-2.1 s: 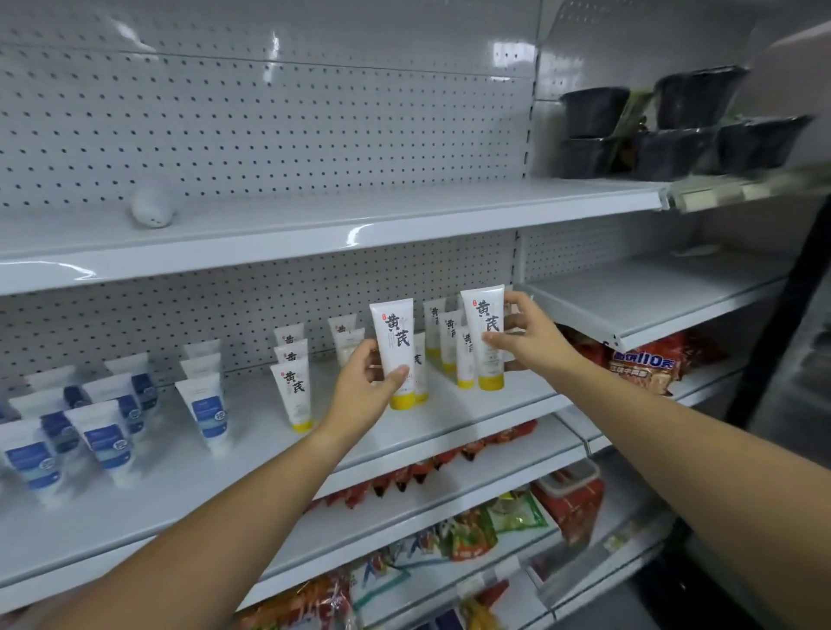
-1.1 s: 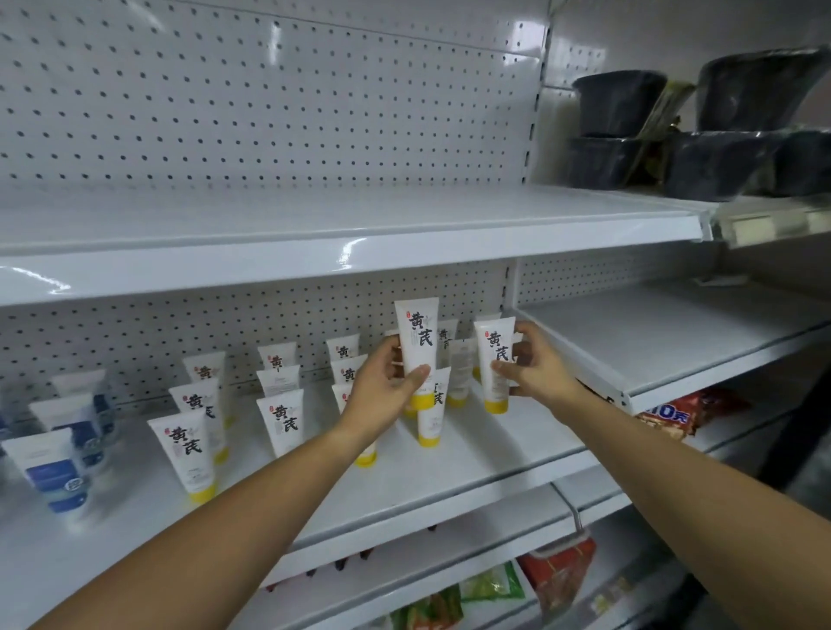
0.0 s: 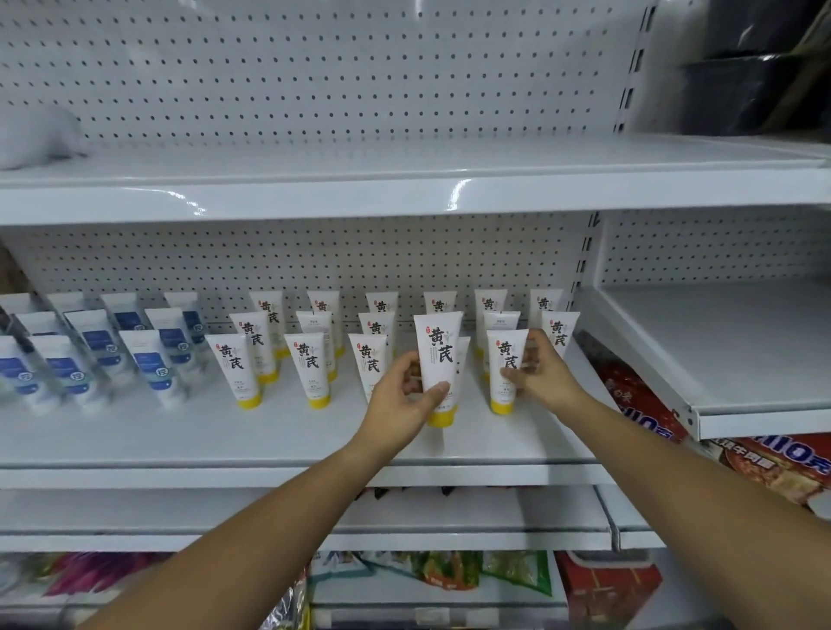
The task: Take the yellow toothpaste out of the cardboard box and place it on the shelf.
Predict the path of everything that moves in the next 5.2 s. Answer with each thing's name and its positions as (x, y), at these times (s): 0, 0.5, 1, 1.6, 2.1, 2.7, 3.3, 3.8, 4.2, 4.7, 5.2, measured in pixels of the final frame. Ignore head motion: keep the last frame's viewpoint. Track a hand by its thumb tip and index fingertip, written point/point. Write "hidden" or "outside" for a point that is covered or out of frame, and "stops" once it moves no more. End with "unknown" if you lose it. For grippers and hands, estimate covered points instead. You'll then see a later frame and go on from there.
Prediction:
white tube with yellow cap: (439, 366) (439, 370) (456, 377) (533, 368) (595, 377) (575, 371) (573, 371) (574, 371) (572, 379) stops
left hand: (442, 384)/(434, 356) (443, 389)/(434, 357) (460, 397)/(451, 364) (538, 388)/(533, 355) (599, 398)/(594, 364) (580, 390)/(575, 364) (574, 390)/(572, 363) (571, 408)/(548, 365) (556, 352)/(539, 339) (405, 313)/(394, 304) (375, 343)/(382, 318)
right hand: (503, 372)/(513, 340) (496, 376)/(507, 346) (500, 383)/(511, 359) (585, 323)/(580, 308) (619, 354)/(612, 333) (593, 354)/(589, 335) (591, 355)/(587, 338) (591, 357)/(586, 324) (600, 332)/(594, 311) (524, 310)/(515, 286) (492, 316)/(480, 302)

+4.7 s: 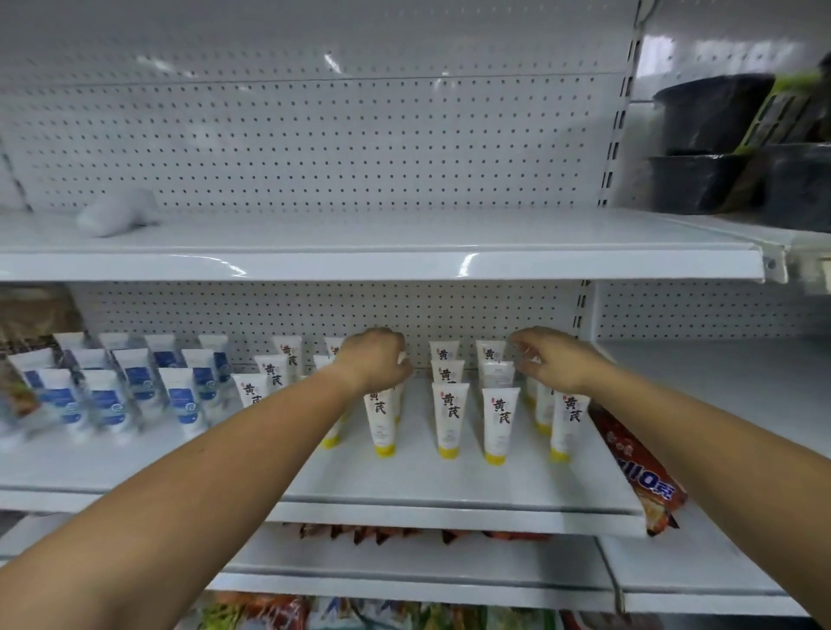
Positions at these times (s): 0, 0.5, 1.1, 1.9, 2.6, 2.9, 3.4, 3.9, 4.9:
white tube with yellow cap: (497, 377) (492, 380) (493, 381) (493, 380) (484, 389) (483, 388) (485, 386) (482, 386) (465, 369)
left hand: (409, 359)/(400, 351) (381, 385)/(389, 363) (371, 386)/(388, 377) (375, 386)/(389, 377) (374, 387)/(388, 378) (375, 387)/(389, 378) (379, 384)/(393, 377) (376, 390)/(391, 377) (314, 396)/(329, 378)
right hand: (515, 360)/(508, 338) (489, 364)/(478, 351) (494, 362)/(483, 354) (500, 369)/(483, 362) (494, 374)/(480, 366) (496, 378)/(482, 367) (496, 377)/(485, 367) (494, 381)/(485, 365) (359, 396)/(357, 378)

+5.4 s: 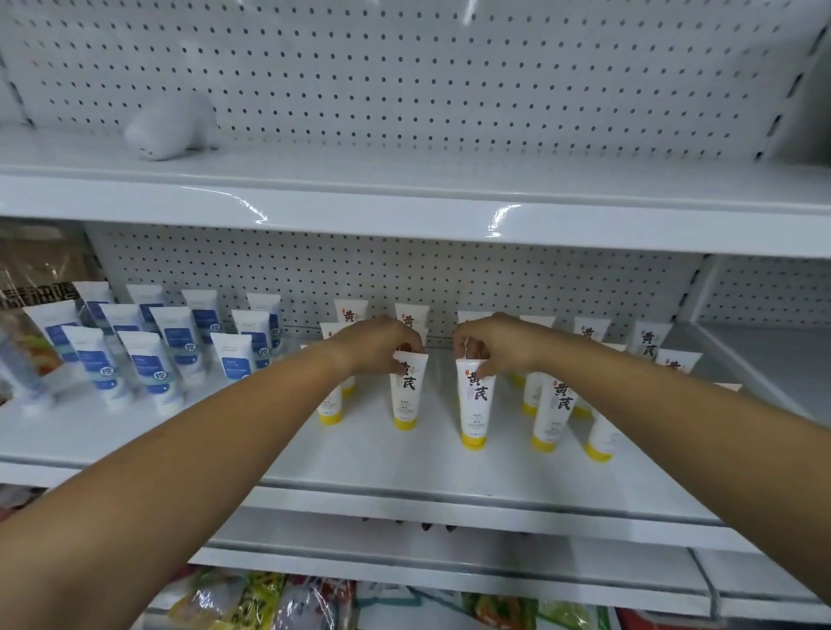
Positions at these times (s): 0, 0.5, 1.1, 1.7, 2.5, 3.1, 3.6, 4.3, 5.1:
left hand: (401, 369)/(420, 357) (416, 311)/(426, 303) (422, 333)/(407, 335) (407, 338)/(420, 330) (410, 342)/(419, 334) (407, 313)/(401, 297) (330, 313)/(327, 292) (161, 356)/(158, 346) (6, 336)/(24, 332)
right hand: (481, 376)/(462, 357) (483, 381)/(465, 368) (485, 382)/(469, 372) (483, 383)/(466, 370) (480, 381)/(474, 374) (470, 318)/(475, 297) (463, 321)/(475, 295) (310, 335)/(328, 321) (145, 321)/(171, 311)

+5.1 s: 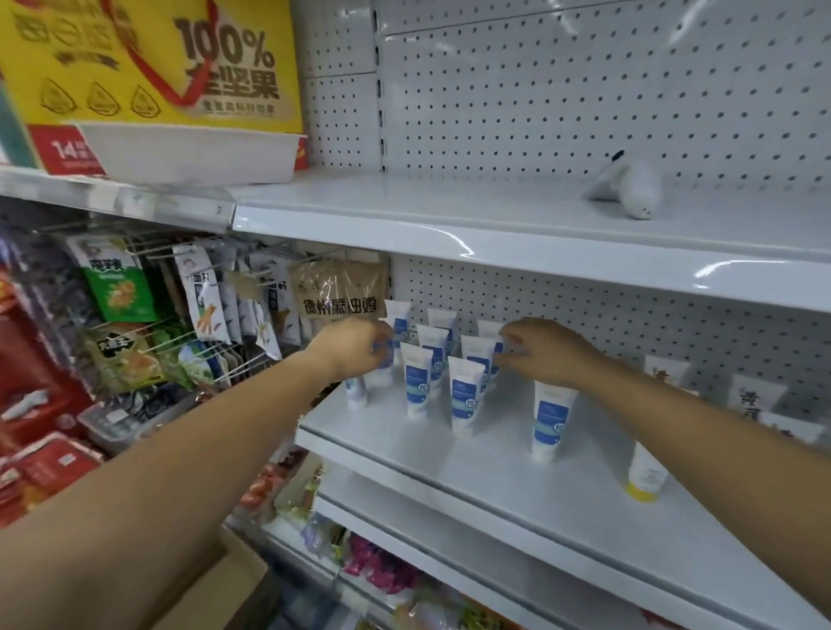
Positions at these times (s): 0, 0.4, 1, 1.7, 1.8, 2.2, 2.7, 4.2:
white tube with blue label: (355, 388) (355, 388) (355, 388) (355, 388) (355, 388) (355, 388) (353, 375) (380, 373)
left hand: (381, 349)/(386, 346) (370, 319)/(379, 309) (379, 334)/(395, 317) (378, 332)/(399, 325) (378, 332)/(399, 324) (383, 330)/(396, 318) (354, 351)/(379, 330) (369, 361)/(379, 350)
right hand: (492, 356)/(502, 346) (456, 334)/(466, 317) (472, 354)/(466, 334) (488, 359)/(477, 343) (488, 360)/(476, 343) (485, 359)/(474, 341) (445, 345)/(456, 338) (459, 374)/(455, 367)

